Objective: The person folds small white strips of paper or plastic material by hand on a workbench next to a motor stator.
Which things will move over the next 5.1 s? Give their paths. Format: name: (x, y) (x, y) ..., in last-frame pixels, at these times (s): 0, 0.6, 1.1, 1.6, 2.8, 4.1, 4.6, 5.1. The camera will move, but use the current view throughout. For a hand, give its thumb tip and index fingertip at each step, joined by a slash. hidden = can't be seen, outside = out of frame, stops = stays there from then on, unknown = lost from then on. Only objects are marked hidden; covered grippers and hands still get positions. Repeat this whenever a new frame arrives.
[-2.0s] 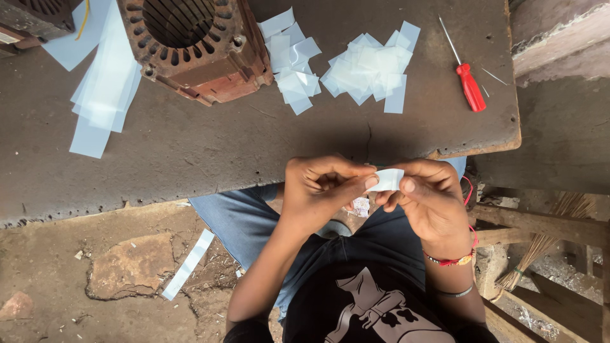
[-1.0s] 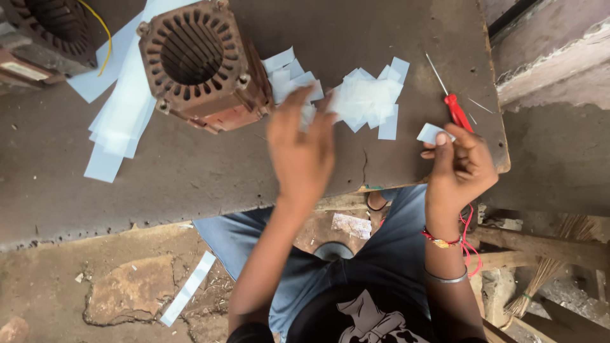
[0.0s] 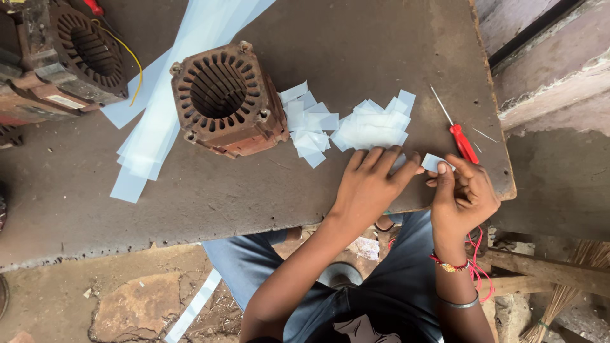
small white template strip: (437, 164) (435, 174) (389, 207) (390, 212) (391, 220) (383, 216) (376, 211) (425, 159)
small translucent white strip: hidden (374, 165) (392, 198) (389, 212) (392, 222) (382, 216) (374, 211) (316, 141)
left hand: (407, 174)/(410, 154) (383, 167)/(377, 151) (366, 199)/(367, 193) (367, 213)/(370, 198) (369, 223)/(373, 204) (366, 222)/(367, 209) (364, 218)/(364, 208) (325, 154)/(317, 145)
right hand: (443, 163)/(448, 158) (439, 173)/(446, 166) (396, 216)/(401, 209) (393, 215)/(396, 201) (397, 219)/(395, 211) (399, 216)/(386, 207) (381, 211)/(381, 204) (422, 163)/(424, 153)

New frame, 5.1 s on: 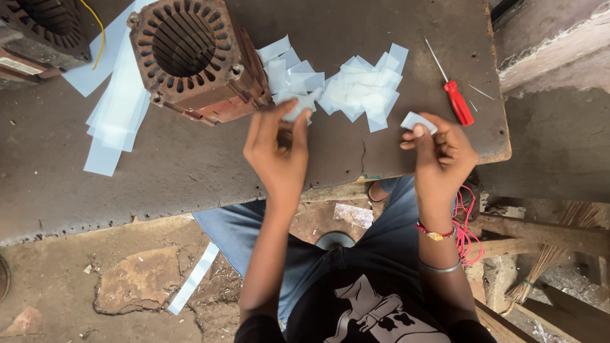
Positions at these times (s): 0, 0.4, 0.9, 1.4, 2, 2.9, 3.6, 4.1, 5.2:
small white template strip: (418, 124) (415, 129) (406, 134) (390, 171) (378, 179) (383, 202) (384, 195) (377, 179) (426, 122)
small translucent white strip: (299, 106) (306, 78) (306, 78) (306, 78) (306, 78) (306, 78) (306, 78) (306, 78) hidden
small translucent white strip: hidden hidden (367, 117) (383, 169) (375, 178) (383, 200) (383, 193) (375, 179) (312, 72)
small translucent white strip: (376, 115) (376, 115) (376, 115) (376, 115) (376, 115) (376, 115) (376, 115) (376, 115) (382, 143)
left hand: (310, 121)/(301, 112) (389, 136)/(373, 94) (368, 113)/(361, 102) (372, 179)/(375, 157) (365, 184)/(366, 166) (370, 209)/(371, 192) (363, 200)/(364, 186) (361, 190)/(361, 177) (385, 187)/(386, 158)
right hand: (415, 129)/(417, 118) (414, 130)/(419, 122) (405, 137)/(410, 132) (390, 174)/(399, 157) (396, 174)/(398, 164) (399, 198)/(401, 192) (405, 193)/(386, 184) (381, 185)/(382, 172) (431, 123)/(435, 118)

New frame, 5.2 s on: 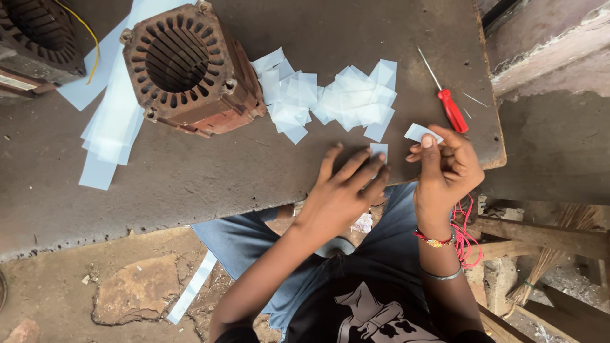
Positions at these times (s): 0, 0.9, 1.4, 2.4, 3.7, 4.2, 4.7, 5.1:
small white template strip: (422, 134) (378, 185) (376, 192) (377, 197) (372, 218) (374, 223) (371, 226) (375, 211)
small translucent white strip: (378, 156) (373, 185) (374, 192) (376, 198) (370, 219) (373, 223) (370, 226) (374, 211)
left hand: (382, 199)/(383, 170) (358, 196)/(354, 179) (353, 200)/(353, 185) (351, 202)/(354, 188) (361, 226)/(361, 208) (357, 228)/(363, 210) (360, 230)/(355, 223) (353, 216)/(346, 211)
right hand: (427, 136)/(431, 131) (378, 189)/(384, 171) (380, 192)/(383, 178) (378, 196)/(377, 187) (385, 215)/(386, 211) (391, 217)/(392, 212) (385, 223)/(382, 217) (396, 206)/(373, 202)

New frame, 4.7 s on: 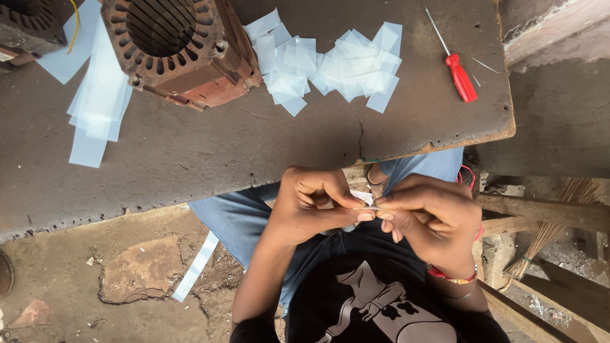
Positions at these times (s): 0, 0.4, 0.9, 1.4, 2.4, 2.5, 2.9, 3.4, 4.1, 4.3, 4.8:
small white template strip: (373, 207) (377, 191) (370, 175) (437, 107) (393, 161) (392, 159) (389, 167) (381, 177) (377, 177) (378, 178) (371, 168)
small translucent white strip: (372, 207) (376, 191) (367, 176) (302, 68) (316, 50) stops
small translucent white strip: hidden hidden hidden hidden (389, 156) (389, 157) (388, 166) (381, 176) (375, 176) (378, 177) (367, 167)
left hand: (361, 211)/(355, 204) (354, 196)/(346, 191) (358, 187)/(351, 179) (326, 96)/(313, 77) (372, 160)/(384, 137) (372, 165)/(381, 144) (367, 172)/(370, 153) (364, 186)/(371, 161) (357, 179)/(358, 165) (357, 182)/(360, 168) (358, 174)/(357, 156)
right hand: (387, 203)/(385, 197) (400, 185)/(375, 181) (379, 181)/(378, 167) (437, 111)/(439, 104) (397, 160)/(406, 143) (395, 164)/(404, 141) (395, 167)/(400, 151) (396, 173)/(397, 166) (405, 174)/(383, 164) (401, 172)/(379, 167) (377, 176)/(378, 155)

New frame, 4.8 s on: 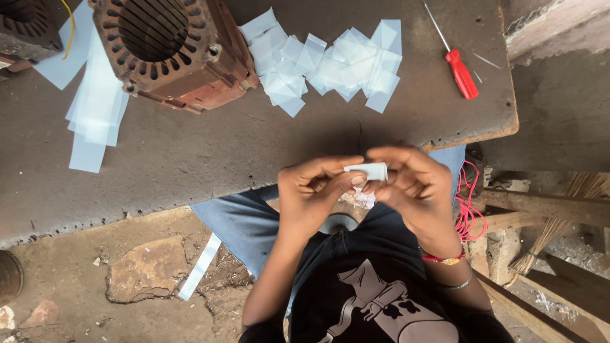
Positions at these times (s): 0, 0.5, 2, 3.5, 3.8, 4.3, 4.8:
small white template strip: (370, 171) (435, 110) (392, 167) (389, 186) (380, 184) (376, 179) (433, 119)
small translucent white strip: (365, 171) (307, 58) (307, 58) (307, 58) (307, 58) (307, 58) hidden
small translucent white strip: (382, 94) (382, 94) (388, 167) (389, 186) (379, 184) (372, 179) (304, 75)
left hand: (356, 177)/(355, 159) (354, 107)/(356, 81) (369, 176)/(370, 158) (363, 195)/(364, 184) (356, 189)/(355, 181) (362, 186)/(360, 171) (329, 98)/(323, 69)
right hand: (376, 179)/(377, 158) (438, 116)/(451, 104) (392, 170)/(399, 151) (390, 193)/(385, 182) (401, 182)/(381, 171) (382, 186)/(380, 164) (445, 115)/(449, 109)

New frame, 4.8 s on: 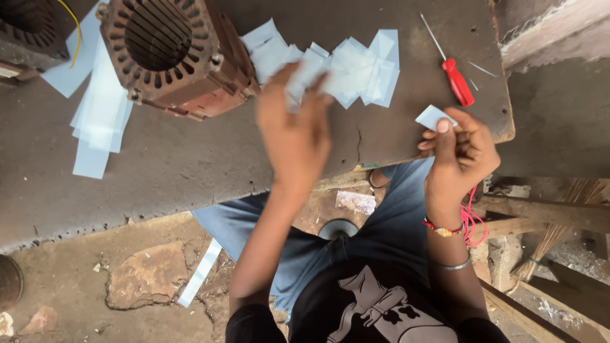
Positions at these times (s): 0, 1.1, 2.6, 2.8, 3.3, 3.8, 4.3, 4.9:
small white template strip: (435, 119) (441, 122) (388, 173) (391, 175) (384, 191) (383, 187) (379, 178) (437, 116)
small translucent white strip: (307, 74) (313, 55) (313, 55) (313, 55) (313, 55) (313, 55) (313, 55) hidden
small translucent white strip: (385, 87) (387, 119) (381, 172) (388, 174) (381, 189) (381, 186) (375, 177) (338, 69)
left hand: (332, 98)/(326, 69) (389, 171)/(399, 124) (367, 180)/(368, 162) (368, 181)/(369, 165) (370, 199)/(373, 178) (358, 192)/(360, 179) (361, 185)/(360, 174) (354, 98)/(345, 53)
right hand: (447, 116)/(451, 109) (450, 121)/(453, 116) (393, 173)/(399, 159) (395, 175)/(398, 158) (399, 185)/(400, 181) (405, 189)/(383, 181) (385, 177)/(383, 174) (444, 117)/(449, 110)

